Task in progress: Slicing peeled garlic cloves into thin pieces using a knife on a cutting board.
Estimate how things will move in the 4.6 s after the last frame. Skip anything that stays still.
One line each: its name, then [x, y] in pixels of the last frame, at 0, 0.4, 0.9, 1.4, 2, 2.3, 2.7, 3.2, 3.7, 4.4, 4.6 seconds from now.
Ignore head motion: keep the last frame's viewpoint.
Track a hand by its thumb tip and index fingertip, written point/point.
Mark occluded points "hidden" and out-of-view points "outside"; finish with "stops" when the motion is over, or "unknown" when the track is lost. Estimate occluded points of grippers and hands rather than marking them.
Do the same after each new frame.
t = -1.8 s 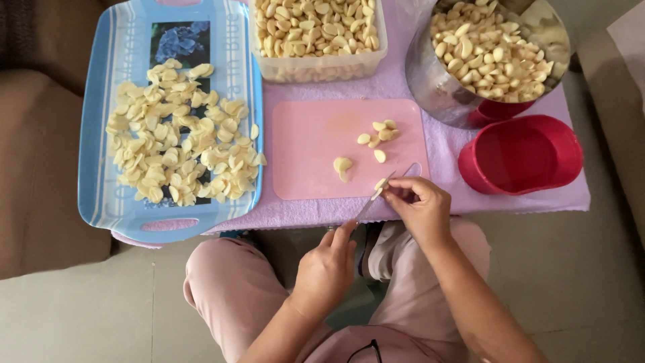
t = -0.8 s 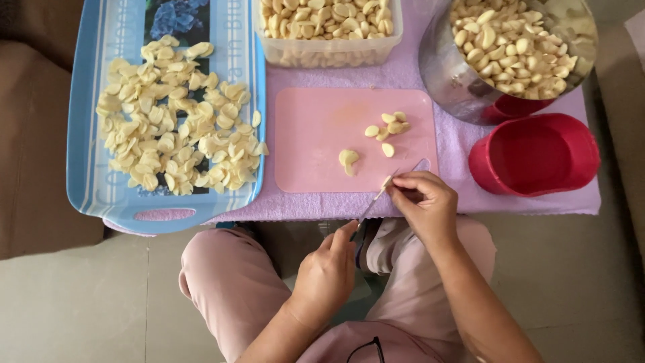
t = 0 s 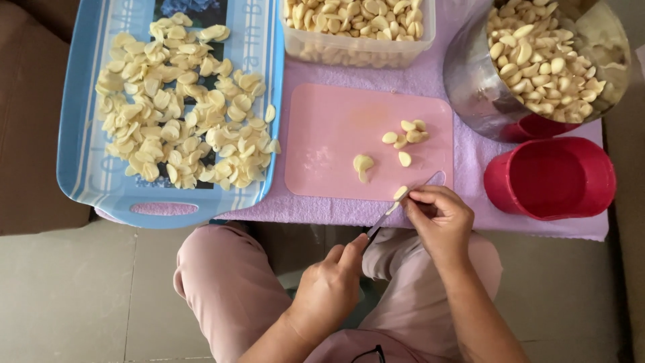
left hand: [350, 262]/[362, 238] [350, 263]/[364, 237] [351, 263]/[364, 236] [355, 259]/[362, 234] [350, 263]/[361, 234] [356, 249]/[368, 222] [360, 259]/[367, 234] [353, 265]/[363, 237] [350, 266]/[362, 235] [353, 258]/[366, 229] [353, 251]/[368, 223]

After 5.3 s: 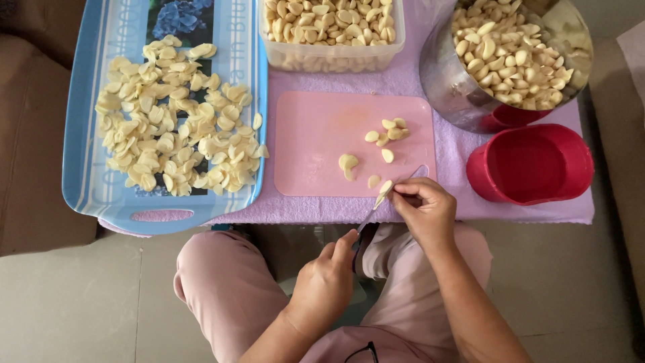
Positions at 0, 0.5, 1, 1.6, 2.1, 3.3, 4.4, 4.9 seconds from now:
small knife with dark handle: [368, 216] [369, 213] [374, 204] [369, 207] [368, 204] [364, 209] [375, 196] [368, 204]
left hand: [346, 258]/[353, 233] [342, 259]/[355, 228] [348, 247]/[361, 218] [338, 255]/[353, 222] [340, 252]/[355, 217] [347, 246]/[351, 227] [361, 227]/[364, 211] [348, 240]/[353, 220]

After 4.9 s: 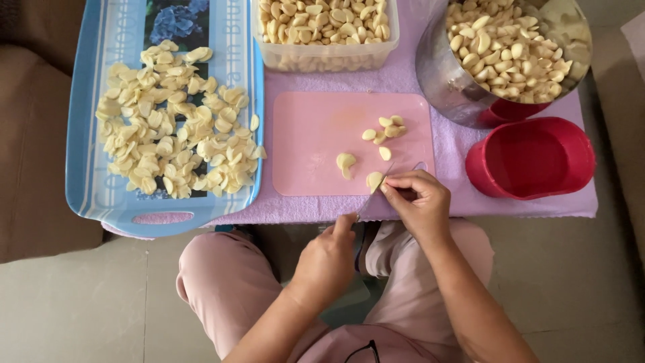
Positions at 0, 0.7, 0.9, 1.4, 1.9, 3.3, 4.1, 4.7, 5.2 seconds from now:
left hand: [347, 239]/[352, 219] [345, 246]/[350, 225] [346, 246]/[349, 226] [344, 250]/[348, 228] [348, 245]/[352, 223] [344, 249]/[348, 229] [335, 238]/[353, 208] [344, 247]/[348, 226] [341, 251]/[347, 230]

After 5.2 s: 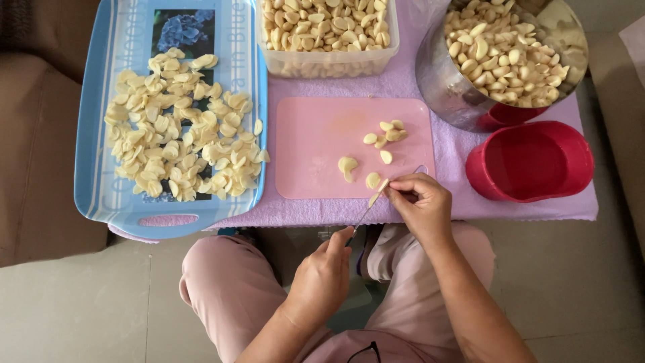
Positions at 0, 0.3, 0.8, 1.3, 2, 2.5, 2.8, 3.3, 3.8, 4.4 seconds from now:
small knife with dark handle: [364, 213] [366, 210] [369, 207] [373, 199] [366, 209] [364, 213] [367, 212] [371, 206] [374, 199] [367, 206]
left hand: [345, 253]/[350, 232] [348, 249]/[352, 230] [353, 240]/[357, 222] [359, 232]/[363, 213] [348, 249]/[352, 227] [345, 255]/[349, 234] [349, 251]/[353, 230] [354, 241]/[360, 222] [362, 228]/[364, 213] [349, 243]/[353, 222]

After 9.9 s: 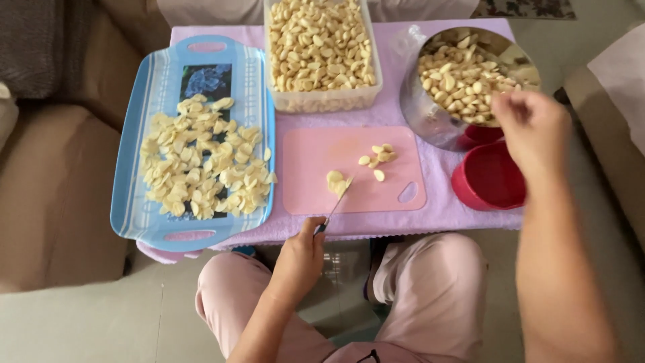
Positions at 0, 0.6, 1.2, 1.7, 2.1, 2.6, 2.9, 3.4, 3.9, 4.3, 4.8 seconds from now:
small knife with dark handle: [334, 208] [340, 212] [340, 213] [338, 213] [344, 214] [352, 216] [357, 221] [358, 225] [357, 225] [359, 222] [362, 219]
peeled garlic clove: [379, 175] [379, 175] [379, 175] [379, 175] [379, 175] [377, 196] stops
left hand: [319, 238]/[323, 223] [324, 245]/[326, 229] [325, 245]/[326, 229] [324, 245]/[326, 229] [333, 244]/[334, 228] [340, 246]/[342, 229] [344, 252]/[345, 235] [334, 264]/[344, 237] [332, 266]/[344, 237] [331, 261]/[346, 235] [336, 261]/[350, 231]
right hand: [494, 99]/[500, 104] [489, 170]/[479, 160] [502, 172]/[507, 158] [510, 183]/[505, 157] [392, 174]/[394, 168] [380, 200]/[378, 193] [382, 199]/[386, 193] stops

